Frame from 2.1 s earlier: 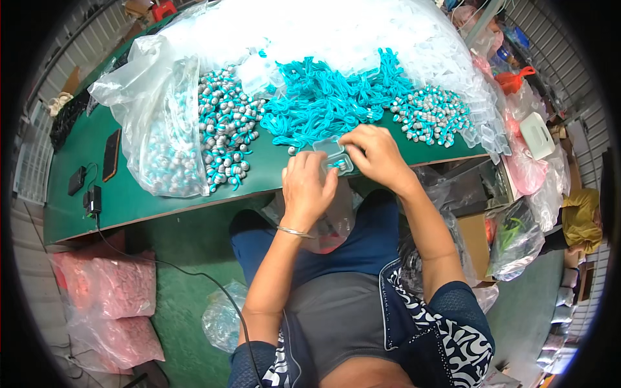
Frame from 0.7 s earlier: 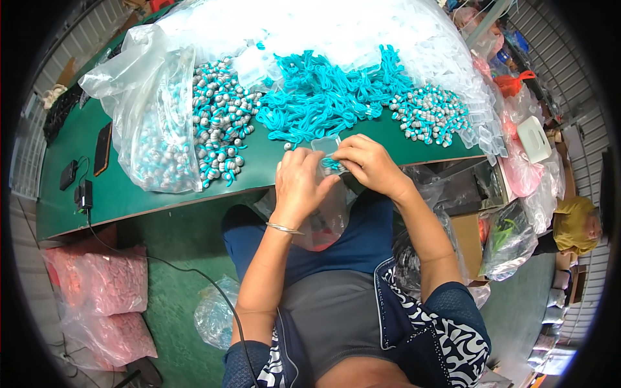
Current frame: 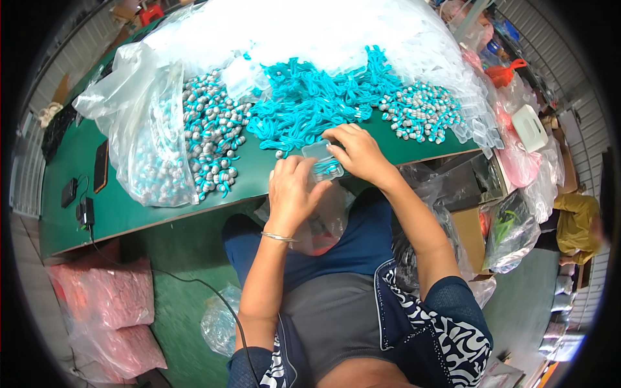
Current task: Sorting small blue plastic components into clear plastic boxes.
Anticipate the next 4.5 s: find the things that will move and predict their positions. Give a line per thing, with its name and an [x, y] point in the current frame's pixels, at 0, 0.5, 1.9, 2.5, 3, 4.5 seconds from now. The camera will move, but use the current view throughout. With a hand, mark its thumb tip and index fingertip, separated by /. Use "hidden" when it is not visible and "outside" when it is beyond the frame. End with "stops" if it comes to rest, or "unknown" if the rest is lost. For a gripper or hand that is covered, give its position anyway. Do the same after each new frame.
small clear plastic box: [322, 161] [325, 165] [305, 156] [307, 157] [301, 162] [303, 166]
folded turquoise cord: [326, 167] [326, 168] [307, 154] [309, 154] hidden hidden
left hand: [326, 185]/[314, 161] [325, 186]/[310, 151] [304, 168]/[291, 143] [306, 167]/[295, 143] [308, 172]/[297, 147] [297, 178]/[289, 161]
right hand: [329, 149]/[326, 139] [336, 155]/[338, 146] [315, 176]/[319, 173] [318, 179]/[320, 170] [306, 175]/[304, 154] [309, 180]/[311, 162]

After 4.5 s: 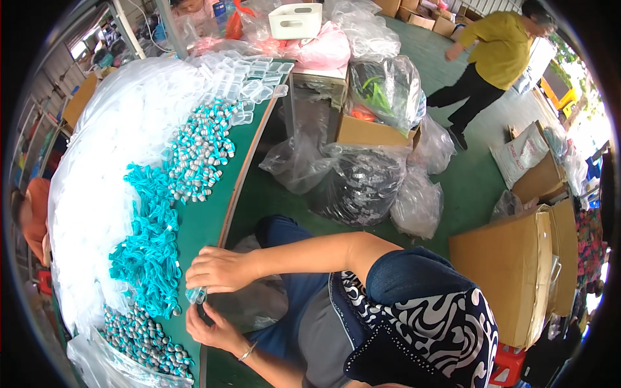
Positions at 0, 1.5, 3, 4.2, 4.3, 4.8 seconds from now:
left hand: [204, 303]/[188, 302] [200, 304]/[194, 303] [187, 306]/[179, 305] [211, 282]/[203, 286] [212, 282]/[202, 286] [219, 284]/[194, 282]
right hand: [210, 295]/[194, 288] [217, 285]/[211, 285] [185, 260]/[182, 258] [209, 273]/[202, 269] [207, 273]/[201, 270] [182, 239]/[179, 237]

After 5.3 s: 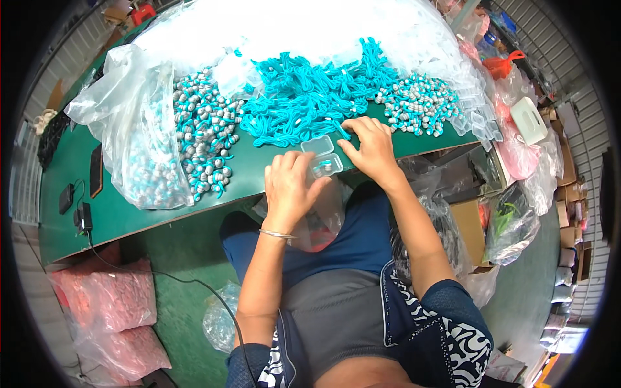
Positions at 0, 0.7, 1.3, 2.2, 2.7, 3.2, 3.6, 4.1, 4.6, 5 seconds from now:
small clear plastic box: [321, 156] [320, 155] [320, 155] [322, 156] [322, 155] [320, 154] [322, 155] [326, 160] [328, 168] [331, 199]
folded turquoise cord: [343, 132] [343, 132] [343, 132] [343, 131] [335, 150] [324, 164] [326, 158] [327, 162] hidden hidden
right hand: [345, 141]/[345, 128] [335, 167]/[330, 161] [335, 167]/[330, 161] [345, 138]/[345, 128] [347, 154]/[342, 145] [334, 160]/[328, 157] [333, 142]/[328, 134] [343, 159]/[340, 145] [329, 174]/[328, 159] [328, 160]/[325, 153]

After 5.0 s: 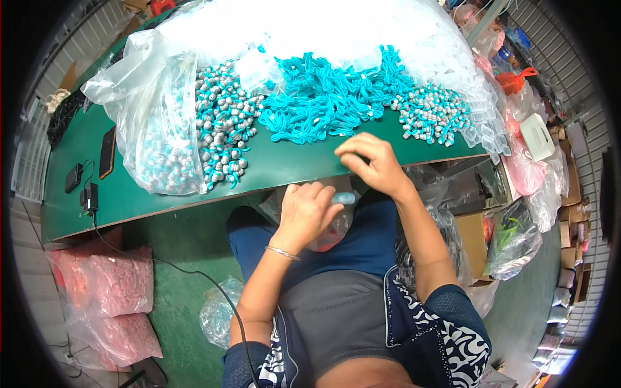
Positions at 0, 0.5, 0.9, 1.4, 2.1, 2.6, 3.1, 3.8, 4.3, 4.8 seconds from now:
small clear plastic box: hidden hidden [272, 78] [352, 118] [342, 153] stops
gray and turquoise earplug: hidden hidden hidden hidden hidden hidden [398, 133] [346, 167] stops
left hand: [339, 206]/[333, 193] [299, 156]/[297, 148] [296, 156]/[295, 147] [261, 147]/[261, 135] [263, 145]/[270, 142] [280, 149]/[280, 144] [280, 153]/[280, 148] [334, 168]/[337, 157] [339, 178]/[334, 151] [339, 178]/[333, 151]
right hand: [343, 160]/[340, 153] [268, 81]/[254, 68] [292, 87]/[281, 79] [374, 107]/[368, 96] [372, 125]/[370, 121] [404, 135]/[406, 130] [400, 137]/[402, 131] [355, 169]/[353, 164] [355, 126]/[354, 117] [361, 157]/[358, 150]

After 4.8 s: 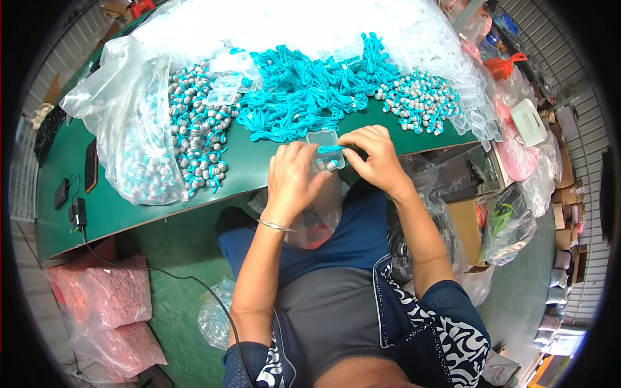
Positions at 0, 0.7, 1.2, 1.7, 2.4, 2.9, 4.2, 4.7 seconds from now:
small clear plastic box: [224, 90] [224, 90] [224, 90] [224, 90] [224, 90] [253, 106] [310, 153] [311, 152]
gray and turquoise earplug: hidden hidden hidden [372, 131] [372, 131] [372, 131] [366, 130] [324, 160]
left hand: [324, 175]/[316, 147] [324, 175]/[317, 150] [326, 175]/[314, 142] [325, 165]/[319, 153] [328, 202]/[322, 193] [246, 170]/[241, 158] [272, 161]/[272, 151] [297, 163]/[296, 152]
right hand: [346, 152]/[342, 145] [334, 138]/[332, 128] [343, 145]/[346, 136] [333, 168]/[334, 151] [267, 118]/[263, 106] [267, 121]/[271, 116] [364, 134]/[366, 127] [328, 161]/[326, 153]

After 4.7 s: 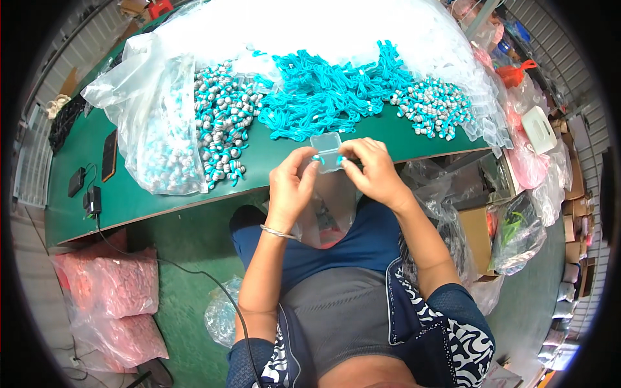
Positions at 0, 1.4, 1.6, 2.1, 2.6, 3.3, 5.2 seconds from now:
left hand: [315, 163]/[314, 152] [330, 177]/[321, 153] [330, 177]/[320, 153] [330, 180]/[319, 146] [333, 170]/[324, 156] [343, 195]/[339, 183] [282, 163]/[281, 153]
right hand: [344, 162]/[342, 154] [343, 157]/[339, 150] [343, 156]/[340, 151] [338, 142]/[338, 135] [338, 171]/[339, 153] [346, 71]/[347, 59] [396, 114]/[399, 110]

